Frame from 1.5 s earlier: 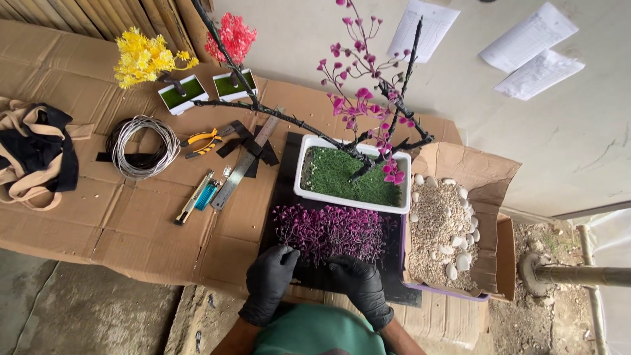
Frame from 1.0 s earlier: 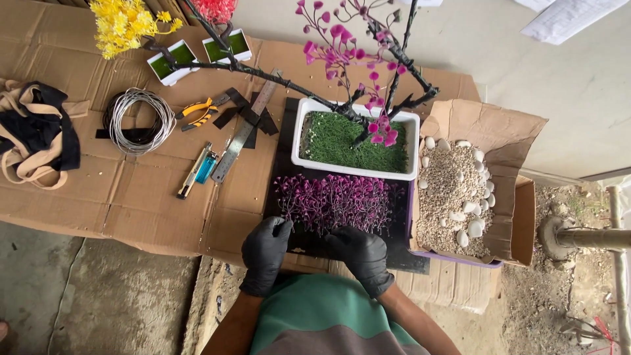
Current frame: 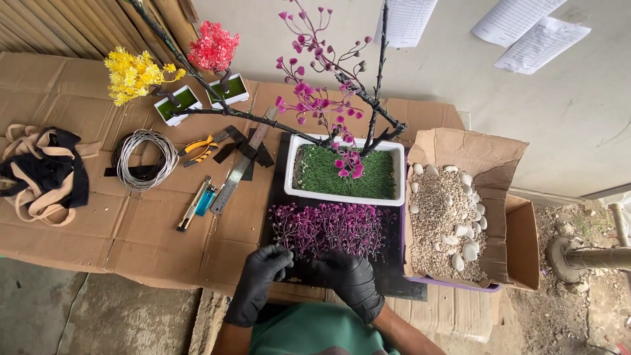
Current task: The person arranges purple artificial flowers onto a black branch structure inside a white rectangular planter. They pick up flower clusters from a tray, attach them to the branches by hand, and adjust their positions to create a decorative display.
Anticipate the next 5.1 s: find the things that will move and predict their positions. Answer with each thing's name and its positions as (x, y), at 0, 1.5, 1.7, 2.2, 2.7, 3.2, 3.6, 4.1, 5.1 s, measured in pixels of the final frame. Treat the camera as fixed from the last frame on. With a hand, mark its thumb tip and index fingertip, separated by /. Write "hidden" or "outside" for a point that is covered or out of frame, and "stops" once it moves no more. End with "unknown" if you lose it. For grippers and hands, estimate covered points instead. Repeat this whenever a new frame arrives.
purple artificial flower sprig: hidden (277, 203) (281, 198) (290, 203) (284, 217) (277, 211) (279, 191) (281, 165) (284, 165)
left hand: (290, 256)/(291, 256) (302, 227)/(303, 225) (304, 221)/(307, 218) (313, 222)/(312, 218) (333, 223)/(326, 214) (332, 201)/(322, 191) (326, 181)/(316, 169) (313, 160)/(309, 147) (324, 157)/(312, 150)
right hand: (315, 264)/(319, 260) (328, 238)/(327, 231) (326, 229)/(328, 223) (319, 236)/(324, 229) (329, 216)/(326, 221) (327, 198)/(328, 199) (327, 171)/(330, 168) (330, 146)/(332, 139) (332, 149)/(334, 141)

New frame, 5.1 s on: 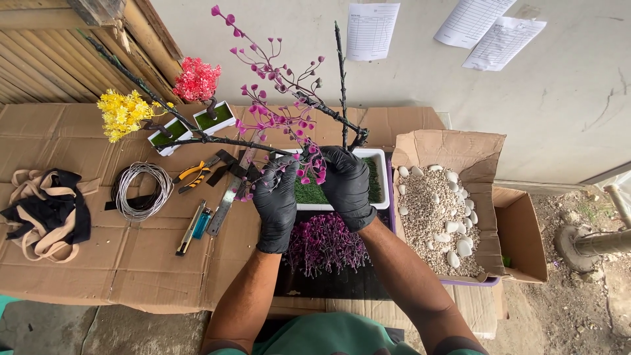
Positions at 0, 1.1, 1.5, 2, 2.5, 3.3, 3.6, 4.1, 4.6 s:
purple artificial flower sprig: (267, 177) (276, 189) (277, 188) (273, 186) (273, 183) (279, 192) (279, 193) (285, 192) (279, 172)
left hand: (305, 165)/(293, 160) (303, 169)/(302, 157) (297, 165)/(296, 154) (292, 169)/(292, 158) (292, 178)/(291, 166) (296, 192)/(295, 177) (293, 202)/(291, 186) (298, 172)/(282, 156) (273, 171)/(250, 173)
right hand: (310, 156)/(311, 149) (312, 157)/(313, 150) (311, 156)/(313, 152) (310, 158)/(312, 152) (309, 158)/(312, 152) (310, 158)/(313, 155) (308, 158)/(311, 153) (305, 162)/(312, 161) (302, 159)/(309, 165)

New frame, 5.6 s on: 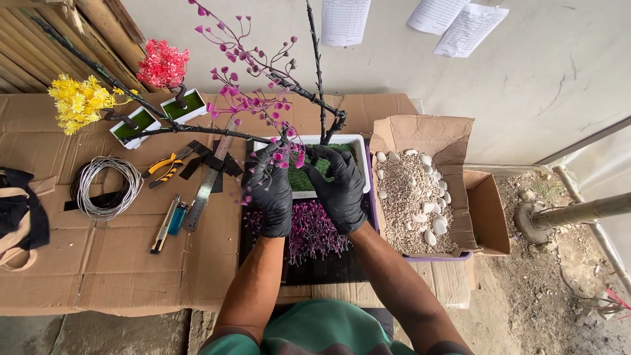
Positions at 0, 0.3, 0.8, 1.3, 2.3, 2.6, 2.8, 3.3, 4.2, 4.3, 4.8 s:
left hand: (293, 160)/(290, 150) (278, 153)/(264, 143) (293, 149)/(277, 143) (286, 162)/(268, 150) (295, 146)/(273, 144) (280, 146)/(272, 147) (273, 151)/(272, 149) (321, 161)/(306, 149) (325, 164)/(312, 161) (325, 165)/(314, 162) (316, 157)/(312, 148)
right hand: (307, 163)/(317, 149) (307, 156)/(311, 143) (309, 157)/(312, 145) (307, 160)/(314, 143) (314, 163)/(318, 149) (318, 165)/(324, 152) (325, 169)/(330, 155) (315, 168)/(319, 155) (317, 160)/(313, 156) stops

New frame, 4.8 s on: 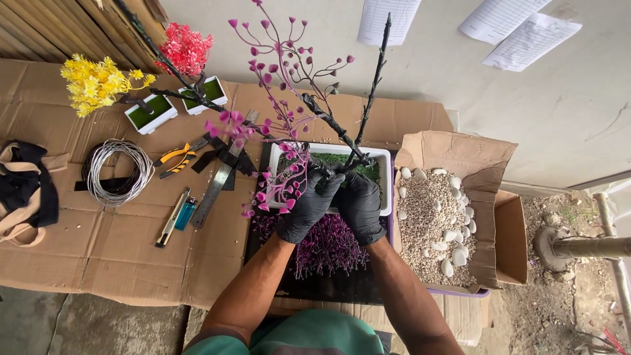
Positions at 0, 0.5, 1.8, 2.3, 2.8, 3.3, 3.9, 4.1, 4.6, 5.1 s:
left hand: (337, 177)/(335, 167) (337, 176)/(328, 165) (346, 177)/(328, 167) (345, 184)/(331, 173) (336, 174)/(327, 171) (333, 164)/(329, 166) (350, 174)/(340, 161) (352, 171)/(339, 152) (349, 169)/(324, 160) (345, 166)/(334, 161)
right hand: (336, 178)/(332, 171) (328, 168)/(324, 177) (344, 173)/(337, 178) (340, 173)/(334, 183) (338, 177)/(334, 180) (334, 178)/(334, 177) (333, 178)/(338, 175) (331, 180)/(337, 176) (326, 179)/(334, 183) (329, 184)/(337, 183)

